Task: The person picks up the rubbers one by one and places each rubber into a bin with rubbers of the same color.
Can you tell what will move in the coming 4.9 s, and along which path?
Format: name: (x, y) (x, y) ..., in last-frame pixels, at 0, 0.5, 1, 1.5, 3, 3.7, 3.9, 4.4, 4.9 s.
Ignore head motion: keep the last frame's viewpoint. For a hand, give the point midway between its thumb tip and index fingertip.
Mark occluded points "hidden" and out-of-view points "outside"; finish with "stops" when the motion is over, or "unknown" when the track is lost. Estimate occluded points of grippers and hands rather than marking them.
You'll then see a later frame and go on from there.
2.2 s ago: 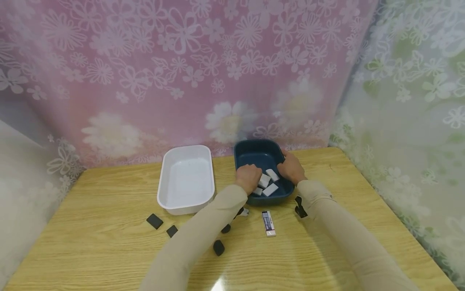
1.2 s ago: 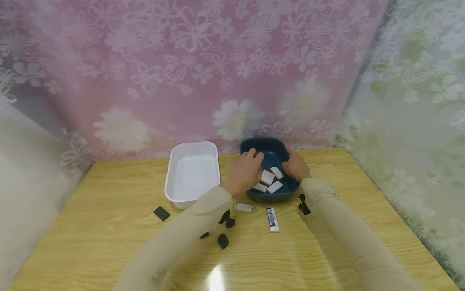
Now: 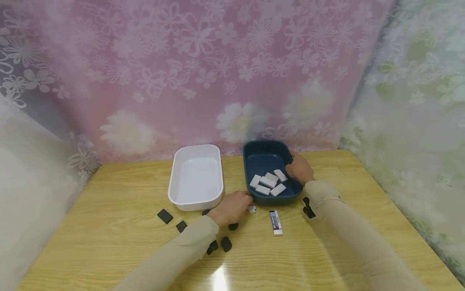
white rectangular eraser: (251, 209) (251, 209) (248, 206) (258, 162) (267, 170) (263, 171) stops
left hand: (253, 206) (254, 206) (251, 206) (262, 164) (269, 173) (287, 188) (289, 206) (285, 223) (283, 225)

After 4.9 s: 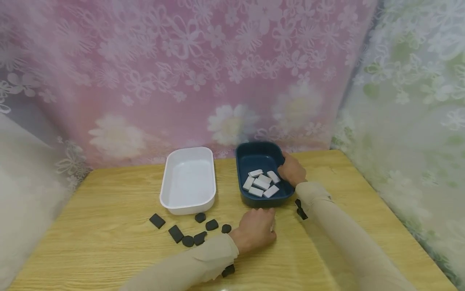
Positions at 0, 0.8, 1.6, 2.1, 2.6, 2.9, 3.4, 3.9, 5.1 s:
white eraser with printed sleeve: (272, 226) (265, 182) (265, 179) (263, 179) stops
left hand: (276, 225) (267, 186) (268, 181) (268, 183) (269, 172) (250, 160) (205, 156) (176, 163) (171, 173)
right hand: (288, 159) (287, 160) (288, 159) (288, 158) (285, 153) (286, 148) (260, 148) (233, 155) (214, 164)

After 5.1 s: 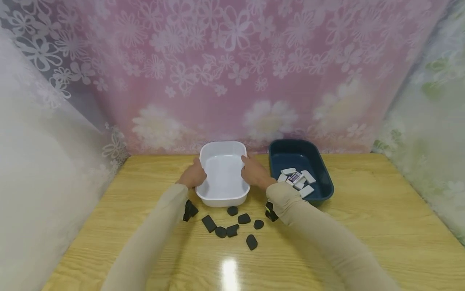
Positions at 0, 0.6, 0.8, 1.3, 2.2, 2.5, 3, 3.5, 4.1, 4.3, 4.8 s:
small rounded black eraser: (259, 224) (259, 224) (259, 224) (259, 224) (259, 224) (261, 225) (260, 216) (243, 181) (225, 173) (224, 176) (225, 182)
right hand: (248, 160) (248, 164) (247, 161) (255, 173) (256, 223) (260, 227) (261, 216) (243, 183) (226, 175) (226, 178) (230, 184)

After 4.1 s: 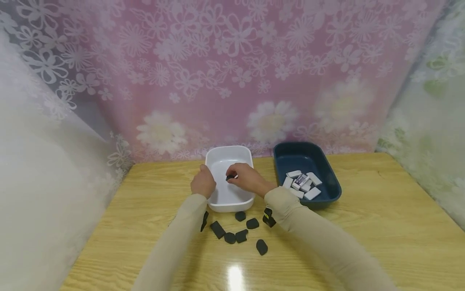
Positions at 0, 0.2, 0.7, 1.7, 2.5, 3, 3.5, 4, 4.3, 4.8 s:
small rounded black eraser: (230, 177) (230, 180) (231, 186) stops
oval black eraser: (262, 247) (262, 247) (262, 247) (262, 247) (262, 247) (261, 245) (262, 246) (262, 236) (253, 205) (233, 186)
right hand: (232, 179) (232, 182) (236, 187) (235, 180) (259, 225) (263, 247) (266, 248) (266, 237) (258, 208) (240, 188)

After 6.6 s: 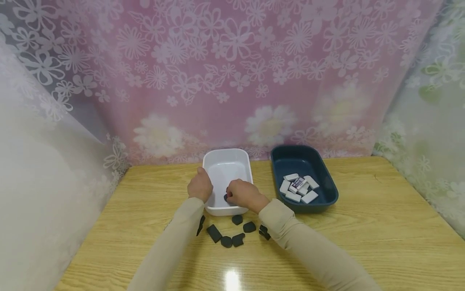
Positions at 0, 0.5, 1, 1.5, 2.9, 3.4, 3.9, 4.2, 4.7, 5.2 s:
squarish black eraser: (249, 227) (249, 227) (249, 227) (249, 227) (246, 226) (238, 188) (237, 187) (237, 188) (236, 192) hidden
right hand: (235, 200) (229, 193) (243, 195) (251, 225) (250, 225) (243, 191) (243, 189) (244, 189) (244, 191) (240, 192)

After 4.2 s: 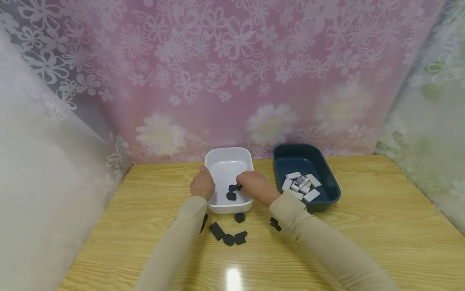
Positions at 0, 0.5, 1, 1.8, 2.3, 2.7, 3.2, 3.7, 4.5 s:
right hand: (246, 188) (246, 190) (242, 191) (240, 186) (238, 185) (247, 199) (245, 234) stops

